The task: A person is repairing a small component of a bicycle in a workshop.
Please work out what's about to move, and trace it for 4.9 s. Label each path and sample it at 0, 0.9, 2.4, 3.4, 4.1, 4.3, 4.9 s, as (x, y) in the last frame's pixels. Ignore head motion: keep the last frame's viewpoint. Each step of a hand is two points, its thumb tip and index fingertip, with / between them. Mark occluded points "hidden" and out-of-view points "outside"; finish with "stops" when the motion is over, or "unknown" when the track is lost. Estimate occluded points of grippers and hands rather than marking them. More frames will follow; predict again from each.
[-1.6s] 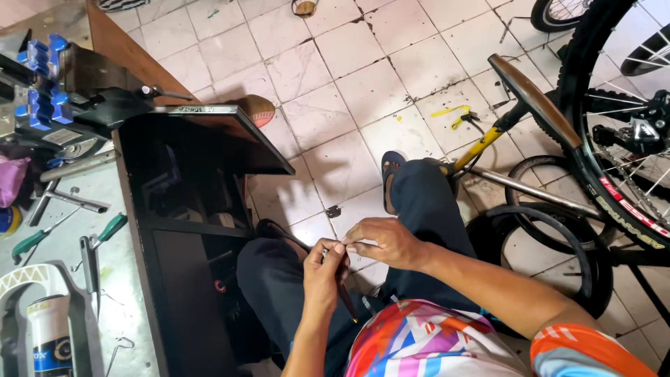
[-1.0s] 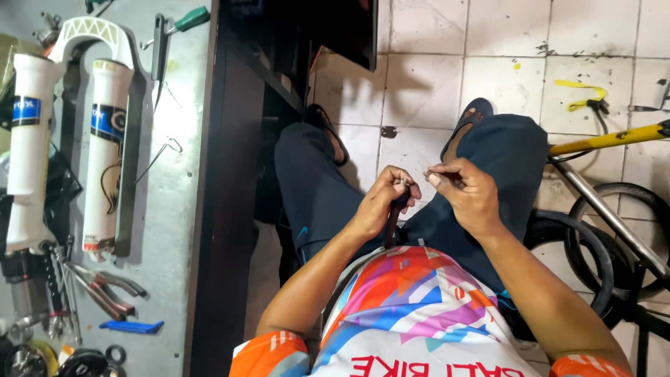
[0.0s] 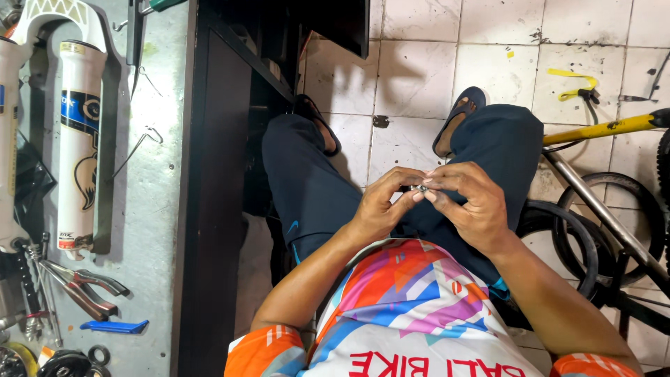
grey and black fork damper rod with metal tip: (416, 190) (338, 179) (363, 192) (370, 201) stops
left hand: (426, 193)/(427, 183) (356, 173)/(361, 174) (380, 194)/(380, 178) (378, 204)/(377, 185) stops
right hand: (426, 190)/(429, 183) (365, 174)/(364, 169) (381, 191)/(381, 188) (379, 202)/(381, 195) (376, 210)/(376, 202) (376, 211)/(377, 203) (371, 205)/(373, 198)

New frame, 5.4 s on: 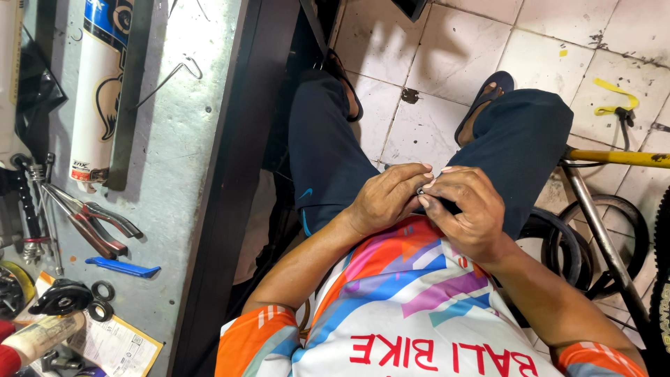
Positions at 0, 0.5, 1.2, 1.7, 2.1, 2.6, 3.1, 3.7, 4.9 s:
grey and black fork damper rod with metal tip: (421, 192) (416, 184) (413, 189) (385, 197) (421, 182) (414, 178) hidden hidden hidden
green-handled straight pick: hidden hidden hidden hidden hidden hidden outside outside (509, 67)
left hand: (428, 194)/(430, 176) (420, 188)/(423, 171) (425, 189)/(427, 183) (430, 192)/(427, 185) (425, 186)/(426, 179) (419, 182)/(417, 179) (407, 181)/(418, 176) (388, 188)/(399, 186) (372, 179)/(388, 173)
right hand: (423, 195)/(427, 190) (436, 182)/(441, 178) (438, 187)/(439, 186) (437, 187)/(438, 187) (435, 186)/(435, 181) (434, 183)/(423, 174) (421, 151)/(411, 140) (327, 35)/(336, 32) (512, 75)/(512, 55)

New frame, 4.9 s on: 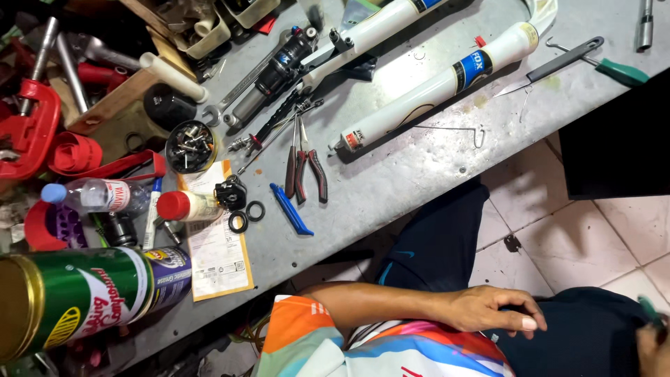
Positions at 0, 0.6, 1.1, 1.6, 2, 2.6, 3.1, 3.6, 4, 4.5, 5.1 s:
grey and black fork damper rod with metal tip: hidden hidden (564, 363) (552, 361) (553, 365) outside outside outside (534, 363) outside outside
green-handled straight pick: (651, 312) outside outside outside outside outside outside outside outside outside outside
left hand: (531, 323)/(542, 329) (558, 329)/(566, 329) outside outside outside outside outside outside (544, 367)/(541, 365) outside outside
right hand: (645, 318)/(658, 305) outside outside outside outside outside outside outside outside/(563, 376) outside outside

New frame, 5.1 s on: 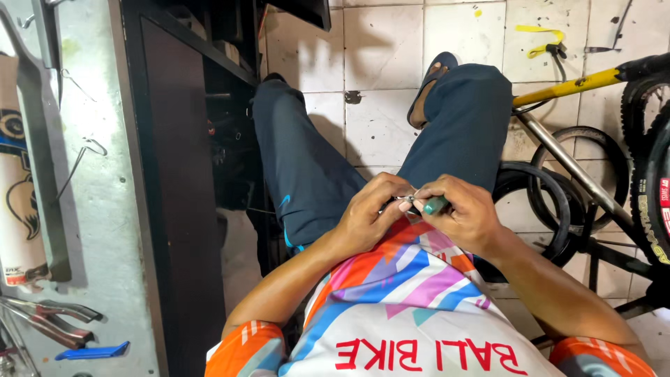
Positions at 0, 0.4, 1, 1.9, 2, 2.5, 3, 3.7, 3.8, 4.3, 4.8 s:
grey and black fork damper rod with metal tip: (400, 199) (369, 192) (369, 193) (362, 193) (361, 193) (361, 192) (392, 188) (336, 200) (328, 202) (288, 210) (274, 210)
green-handled straight pick: (433, 205) (427, 214) (419, 224) (428, 204) (428, 202) (411, 215) (426, 192) (401, 131) (374, 118) outside outside
left hand: (412, 203)/(414, 196) (409, 199)/(410, 190) (406, 197)/(406, 189) (397, 199)/(402, 190) (397, 198)/(401, 190) (398, 196)/(401, 188) (390, 187)/(400, 185) (367, 176)/(373, 178) (354, 180)/(361, 180) (277, 191)/(290, 190) (260, 185)/(277, 189)
right hand: (416, 201)/(419, 196) (420, 197)/(422, 195) (411, 197)/(410, 195) (408, 197)/(413, 194) (408, 197)/(413, 195) (401, 203)/(406, 194) (406, 192)/(411, 189) (403, 146)/(395, 145) (376, 133)/(367, 129) outside (84, 76)/(63, 96)

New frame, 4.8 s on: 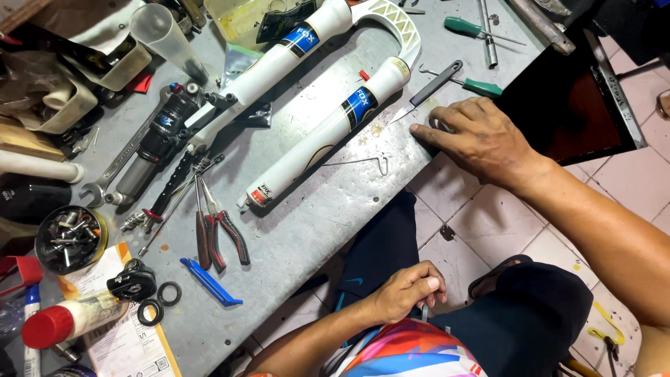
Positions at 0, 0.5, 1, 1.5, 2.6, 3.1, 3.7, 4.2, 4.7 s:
grey and black fork damper rod with metal tip: (426, 305) (428, 288) (437, 263) (440, 277) (515, 338) (469, 321) (526, 362) (514, 352) outside
thin metal pin: hidden hidden (448, 243) (451, 251) (555, 345) (533, 364) (570, 368) (554, 361) outside
left hand: (438, 280)/(441, 292) (429, 249)/(436, 249) (437, 248)/(443, 248) (443, 262)/(446, 267) (541, 342)/(534, 340) (526, 362)/(517, 355) (555, 363)/(546, 367) (526, 359)/(525, 356) outside
right hand: (437, 130)/(415, 128) (430, 163)/(432, 160) (457, 235)/(454, 234) (458, 244)/(460, 244) (554, 367)/(562, 369) (543, 369)/(547, 366) outside (558, 368)/(558, 369) outside

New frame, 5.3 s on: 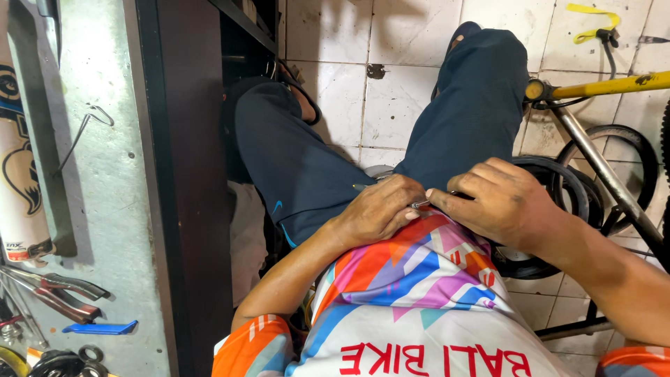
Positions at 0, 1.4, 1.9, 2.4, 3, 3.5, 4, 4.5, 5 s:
grey and black fork damper rod with metal tip: (403, 202) (407, 201) (390, 174) (404, 172) (427, 170) (434, 178) (435, 141) (409, 119) (405, 103)
thin metal pin: (423, 203) (420, 195) (416, 179) (413, 167) hidden hidden hidden (440, 111) (434, 120)
left hand: (416, 213)/(426, 198) (415, 207)/(422, 204) (387, 152)/(408, 163) (409, 175)/(415, 168) (452, 147)/(444, 161) (456, 163)/(448, 176) (451, 134)/(458, 130) (416, 123)/(431, 114) (417, 127)/(426, 115)
right hand: (443, 193)/(438, 196) (445, 193)/(431, 188) (435, 160)/(427, 150) (421, 167)/(417, 161) (529, 135)/(537, 107) unknown

